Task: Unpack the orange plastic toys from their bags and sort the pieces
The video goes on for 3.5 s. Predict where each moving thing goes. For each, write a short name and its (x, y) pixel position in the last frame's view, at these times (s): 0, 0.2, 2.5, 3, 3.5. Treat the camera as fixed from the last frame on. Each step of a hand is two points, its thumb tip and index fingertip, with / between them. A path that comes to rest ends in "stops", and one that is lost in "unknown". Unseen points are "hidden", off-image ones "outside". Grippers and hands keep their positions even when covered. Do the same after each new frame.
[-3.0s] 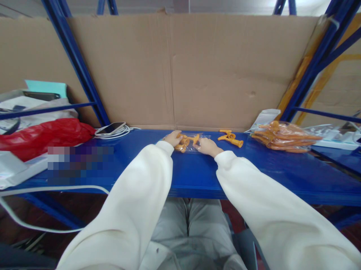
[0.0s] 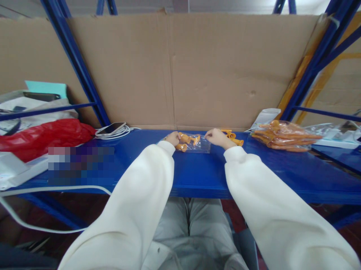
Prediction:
orange plastic clip: (235, 141) (227, 137) (197, 143) (195, 144) (192, 143)
right hand: (208, 137)/(203, 139) (225, 135)/(227, 134) (199, 145)/(202, 150) (197, 144)/(192, 144) (200, 145)/(202, 149)

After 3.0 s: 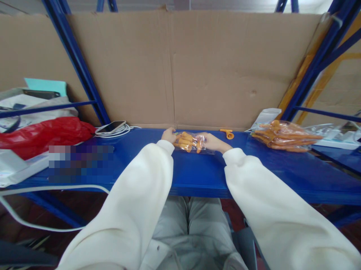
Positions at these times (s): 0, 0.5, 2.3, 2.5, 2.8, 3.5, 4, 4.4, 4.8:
orange plastic clip: (228, 133) (228, 133) (222, 136) (214, 139) (217, 139) (219, 139) (207, 141) (206, 147) (206, 147)
left hand: (177, 135)/(177, 132) (173, 135)/(176, 131) (179, 135)/(182, 135) (179, 135)/(183, 133) (178, 132)/(181, 130) (180, 133)/(183, 136) (181, 137)/(185, 137) (186, 139)/(188, 138) (186, 139)/(189, 138)
right hand: (197, 144)/(192, 144) (200, 145)/(202, 148) (220, 139)/(219, 137) (215, 140)/(210, 136) (220, 140)/(216, 137) (222, 140)/(222, 140) (212, 143)/(209, 144) (202, 151)/(197, 152) (199, 151)/(199, 152)

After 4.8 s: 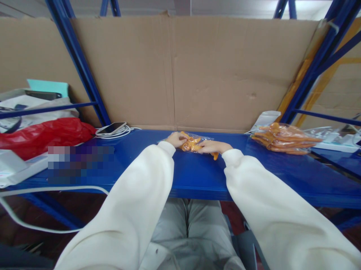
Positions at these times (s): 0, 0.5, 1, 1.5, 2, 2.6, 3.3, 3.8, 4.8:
orange plastic clip: (206, 149) (205, 148) (204, 143) (201, 144) (201, 145) (199, 145) hidden hidden hidden
left hand: (186, 140)/(189, 139) (186, 140)/(189, 140) (175, 137)/(177, 134) (175, 136)/(178, 133) (191, 138)/(193, 138) (195, 135)/(196, 136) unknown
right hand: (199, 153)/(199, 154) (195, 152)/(194, 151) (201, 145)/(199, 143) (196, 145)/(194, 143) (197, 145)/(198, 148) (194, 144)/(194, 145) unknown

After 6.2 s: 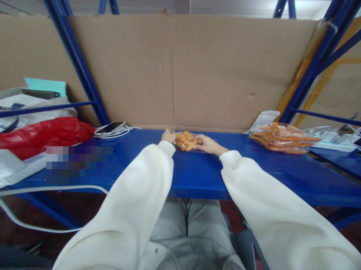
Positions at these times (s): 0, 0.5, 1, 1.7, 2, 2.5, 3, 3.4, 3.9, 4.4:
clear plastic bag of orange clips: (186, 141) (186, 141) (186, 141) (189, 141) (190, 141) (193, 150) (198, 153) stops
left hand: (173, 132)/(174, 132) (172, 132)/(174, 133) (174, 132)/(175, 133) (179, 135)/(183, 134) (181, 137)/(183, 138) (190, 135)/(189, 138) (188, 138)/(187, 138) (185, 137)/(182, 136) (185, 137)/(183, 135) (181, 141)/(183, 138)
right hand: (191, 147)/(193, 141) (190, 147)/(193, 142) (192, 145)/(194, 142) (205, 131)/(211, 145) (200, 138)/(205, 148) (210, 136)/(210, 137) (208, 133)/(208, 136) (205, 138)/(206, 137) (207, 140)/(206, 137) (209, 141)/(208, 140)

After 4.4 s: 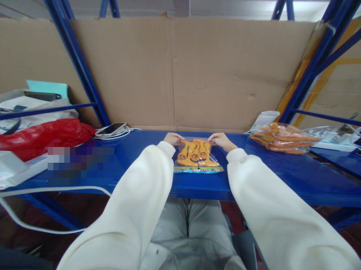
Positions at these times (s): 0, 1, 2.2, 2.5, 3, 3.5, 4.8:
clear plastic bag of orange clips: (197, 154) (197, 155) (198, 156) (199, 157) (198, 158) (199, 164) (198, 161)
left hand: (182, 142)/(183, 139) (188, 140)/(193, 143) (196, 144)/(196, 144) (195, 145)/(195, 143) (195, 146)/(197, 145) (201, 152)/(205, 151) (193, 134)/(190, 139)
right hand: (209, 142)/(208, 140) (199, 137)/(197, 141) (203, 134)/(206, 145) (200, 137)/(197, 143) (203, 131)/(203, 144) (210, 130)/(210, 136) (194, 140)/(204, 147)

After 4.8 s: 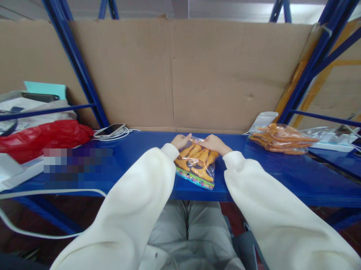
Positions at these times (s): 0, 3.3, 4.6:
clear plastic bag of orange clips: (197, 162) (290, 130) (290, 130)
left hand: (192, 135)/(189, 140) (178, 137)/(178, 133) unknown
right hand: (194, 141)/(204, 148) (249, 117)/(250, 113) (222, 137)/(218, 134)

